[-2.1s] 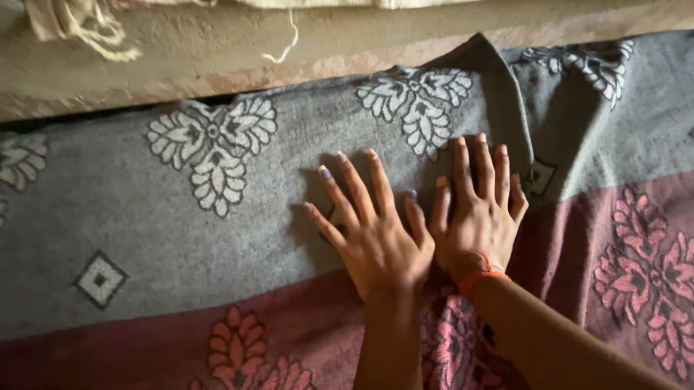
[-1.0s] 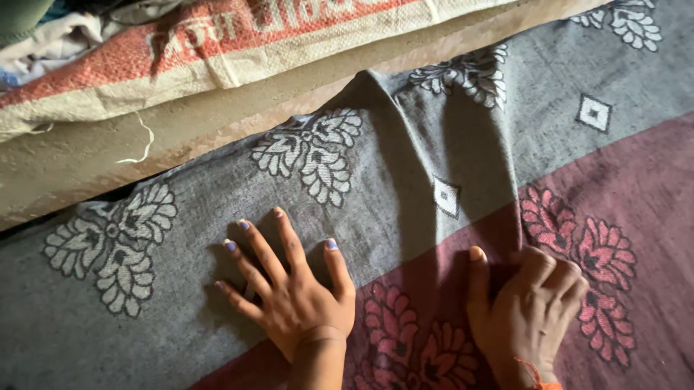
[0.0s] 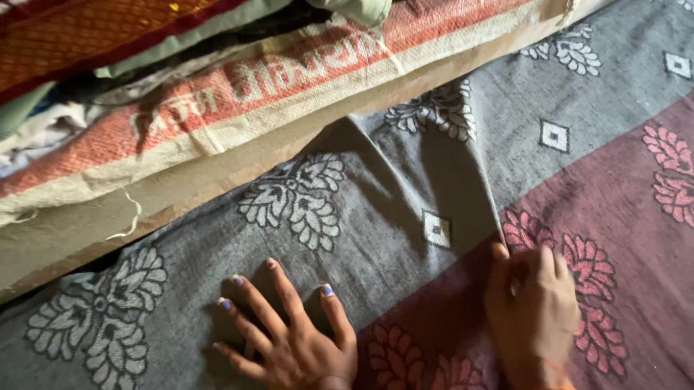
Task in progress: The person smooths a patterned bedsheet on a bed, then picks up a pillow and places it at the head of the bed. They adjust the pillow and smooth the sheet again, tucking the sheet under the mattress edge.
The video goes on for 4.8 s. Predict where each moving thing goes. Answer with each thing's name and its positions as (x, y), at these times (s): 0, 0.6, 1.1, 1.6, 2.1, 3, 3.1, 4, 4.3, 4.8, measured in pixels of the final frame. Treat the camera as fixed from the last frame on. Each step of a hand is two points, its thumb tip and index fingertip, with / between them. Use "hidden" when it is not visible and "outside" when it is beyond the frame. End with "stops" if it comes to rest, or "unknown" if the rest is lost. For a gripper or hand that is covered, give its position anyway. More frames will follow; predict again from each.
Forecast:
grey and maroon patterned bedsheet: (418, 265) (445, 256) (448, 262) (445, 252) (426, 242) (390, 249) (391, 245) (392, 272) (395, 276) (394, 289)
left hand: (326, 289)/(269, 262) (322, 312)/(270, 288) (325, 309)/(276, 284) (321, 308)/(272, 283) (323, 290)/(269, 261) (322, 288)/(270, 259) (324, 284)/(269, 257) (330, 280)/(277, 250) (329, 275)/(278, 248) (380, 382)/(314, 349)
right hand: (490, 257)/(506, 267) (382, 213)/(388, 174) (405, 156)/(421, 155) (324, 247)/(306, 207) (314, 242)/(294, 211) (387, 198)/(386, 163) (338, 284)/(335, 239) (440, 298)/(459, 241) (429, 291)/(441, 243) (430, 292)/(443, 241)

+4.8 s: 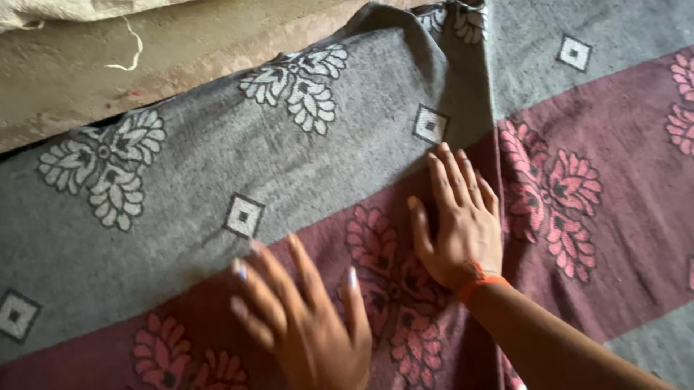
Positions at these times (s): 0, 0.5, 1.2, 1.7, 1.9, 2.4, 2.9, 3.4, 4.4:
grey and maroon patterned bedsheet: (380, 195) (410, 209) (441, 198) (442, 201) (436, 200) (438, 201) (445, 204) stops
left hand: (352, 275)/(289, 237) (414, 254)/(363, 208) (423, 237)/(374, 188) (420, 240)/(368, 192) (418, 242)/(367, 194) stops
right hand: (416, 201)/(438, 149) (416, 201)/(442, 151) (540, 267)/(557, 253) (542, 293)/(542, 277) (638, 246)/(649, 256) (520, 267)/(543, 253) (578, 261)/(585, 250) (475, 266)/(480, 203) (504, 257)/(486, 220)

